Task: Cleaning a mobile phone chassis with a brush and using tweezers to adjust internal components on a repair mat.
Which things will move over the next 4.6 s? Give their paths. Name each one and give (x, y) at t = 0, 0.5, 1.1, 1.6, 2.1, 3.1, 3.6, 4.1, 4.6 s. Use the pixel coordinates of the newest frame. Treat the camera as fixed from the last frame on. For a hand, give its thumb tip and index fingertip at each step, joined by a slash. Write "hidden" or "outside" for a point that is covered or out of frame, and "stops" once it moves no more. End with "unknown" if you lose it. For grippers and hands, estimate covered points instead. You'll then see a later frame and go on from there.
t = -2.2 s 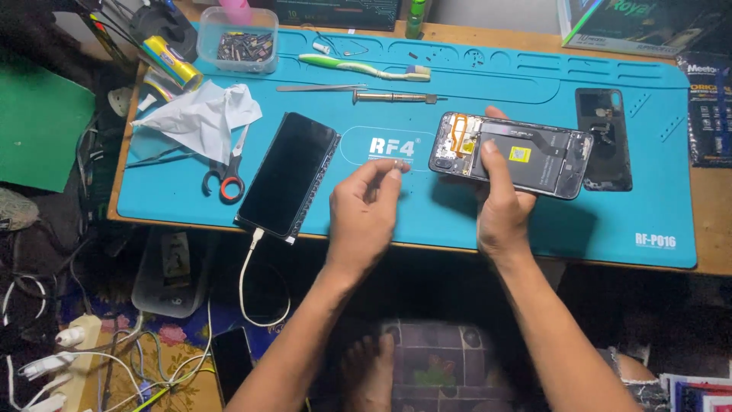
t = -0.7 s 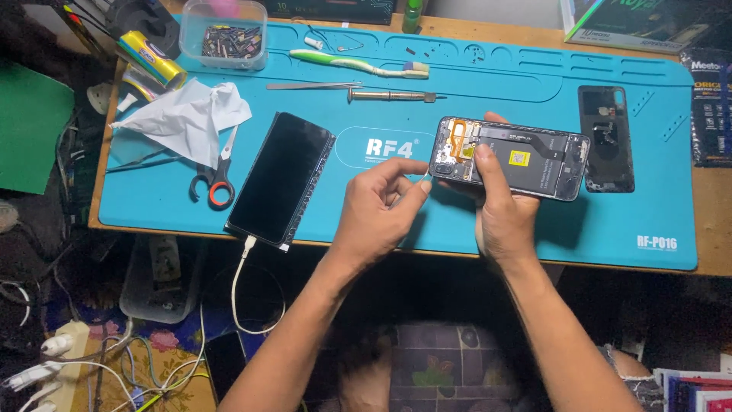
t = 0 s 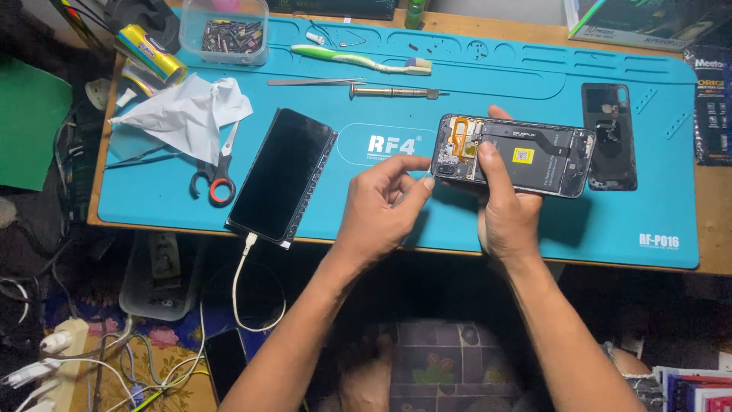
left hand: (426, 184)/(433, 166) (425, 184)/(436, 168) (426, 187)/(437, 174) (429, 186)/(439, 175) (431, 187)/(443, 183) (430, 191)/(440, 176) (430, 191)/(439, 175) (436, 187)/(448, 183) (431, 191)/(442, 180)

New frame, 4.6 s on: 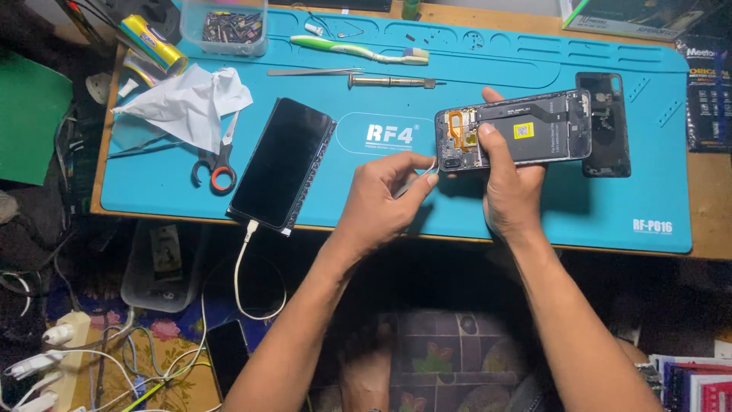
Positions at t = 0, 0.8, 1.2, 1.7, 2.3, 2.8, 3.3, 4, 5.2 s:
curved metal tweezers: (416, 179) (412, 179) (414, 180) (411, 176) (410, 172) (408, 160) (375, 157) (420, 171) (413, 170)
left hand: (429, 177)/(439, 166) (432, 171)/(444, 171) (429, 175)/(440, 165) (427, 168)/(437, 159) (425, 167)/(437, 157) (429, 151)/(433, 160) (403, 142)/(412, 157) (435, 168)/(441, 149) (428, 164)/(439, 157)
right hand: (483, 129)/(508, 98) (478, 133)/(501, 101) (481, 132)/(505, 100) (474, 135)/(493, 112) (480, 128)/(495, 107) (478, 130)/(492, 108) (489, 124)/(502, 100) (487, 124)/(509, 91) (479, 126)/(499, 100)

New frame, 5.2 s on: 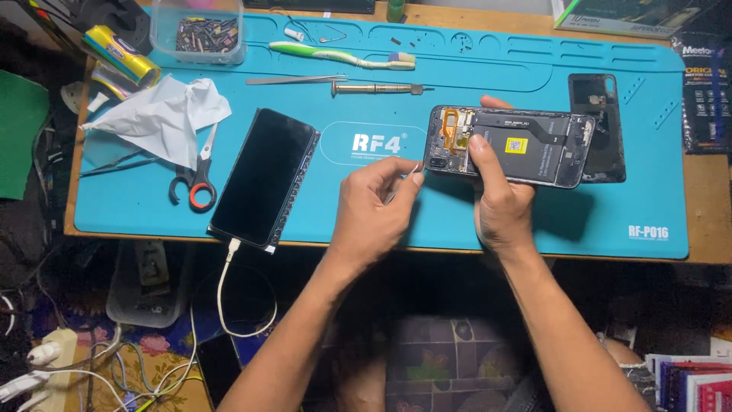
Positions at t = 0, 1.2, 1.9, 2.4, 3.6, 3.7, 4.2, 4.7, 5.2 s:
left hand: (416, 176)/(427, 169) (419, 181)/(425, 174) (419, 184)/(425, 173) (419, 183)/(425, 173) (420, 185)/(425, 172) (419, 184)/(424, 172) (418, 180)/(426, 177) (418, 179)/(425, 184) (411, 179)/(419, 191)
right hand: (467, 137)/(488, 111) (474, 137)/(489, 105) (471, 138)/(489, 102) (469, 138)/(488, 103) (470, 138)/(491, 106) (469, 139)/(489, 105) (471, 139)/(489, 108) (471, 137)/(486, 111) (463, 146)/(474, 118)

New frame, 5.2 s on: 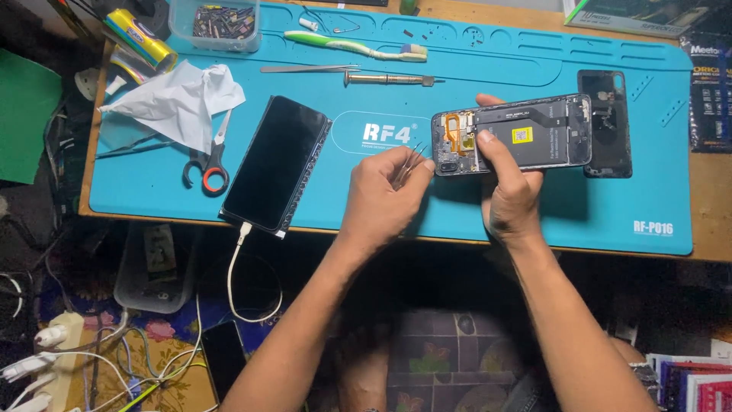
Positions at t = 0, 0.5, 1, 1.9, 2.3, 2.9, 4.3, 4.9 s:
open smartphone chassis with exposed battery: (512, 135) (506, 140) stops
left hand: (421, 167)/(429, 179) (421, 171)/(430, 177) (432, 173)/(428, 176) (453, 176)/(422, 185) (451, 176)/(421, 183) (455, 175)/(421, 184) (453, 176)/(423, 183) (440, 171)/(422, 168)

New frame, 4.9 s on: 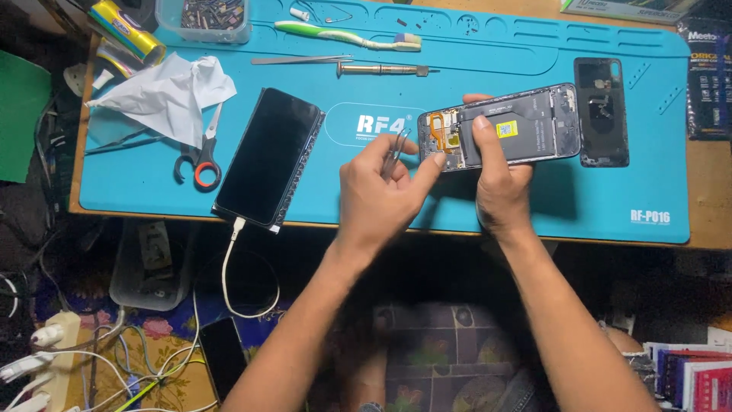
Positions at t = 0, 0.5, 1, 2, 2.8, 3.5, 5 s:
curved metal tweezers: (392, 157) (436, 176) (438, 170) (430, 169) (453, 198) (398, 160) (402, 163)
left hand: (436, 162)/(418, 160) (447, 177)/(456, 169) (441, 177)/(450, 166) (436, 178)/(443, 168) (433, 176)/(437, 184) (406, 161)/(402, 154) (414, 161)/(424, 149)
right hand: (477, 121)/(479, 102) (470, 127)/(472, 108) (466, 128)/(467, 108) (465, 126)/(461, 108) (502, 112)/(446, 110) (477, 121)/(473, 96) (472, 119)/(474, 97)

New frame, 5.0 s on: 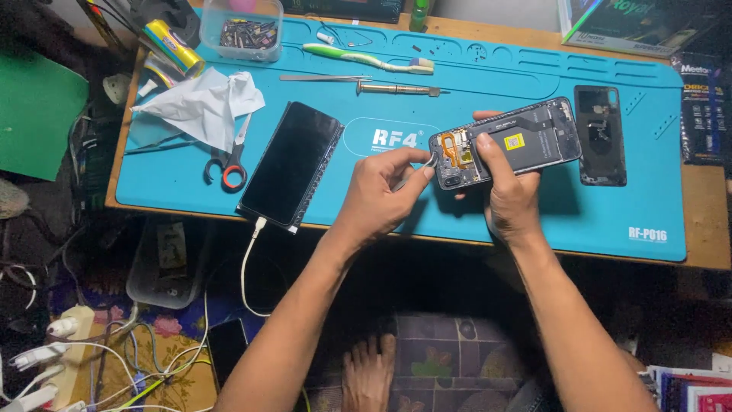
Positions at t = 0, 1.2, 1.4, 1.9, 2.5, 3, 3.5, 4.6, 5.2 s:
right hand: (479, 134)/(482, 115) (473, 144)/(477, 122) (471, 142)/(476, 119) (467, 145)/(478, 120) (470, 144)/(479, 124) (468, 146)/(484, 127) (470, 142)/(486, 121) (472, 148)/(491, 123) (466, 150)/(485, 125)

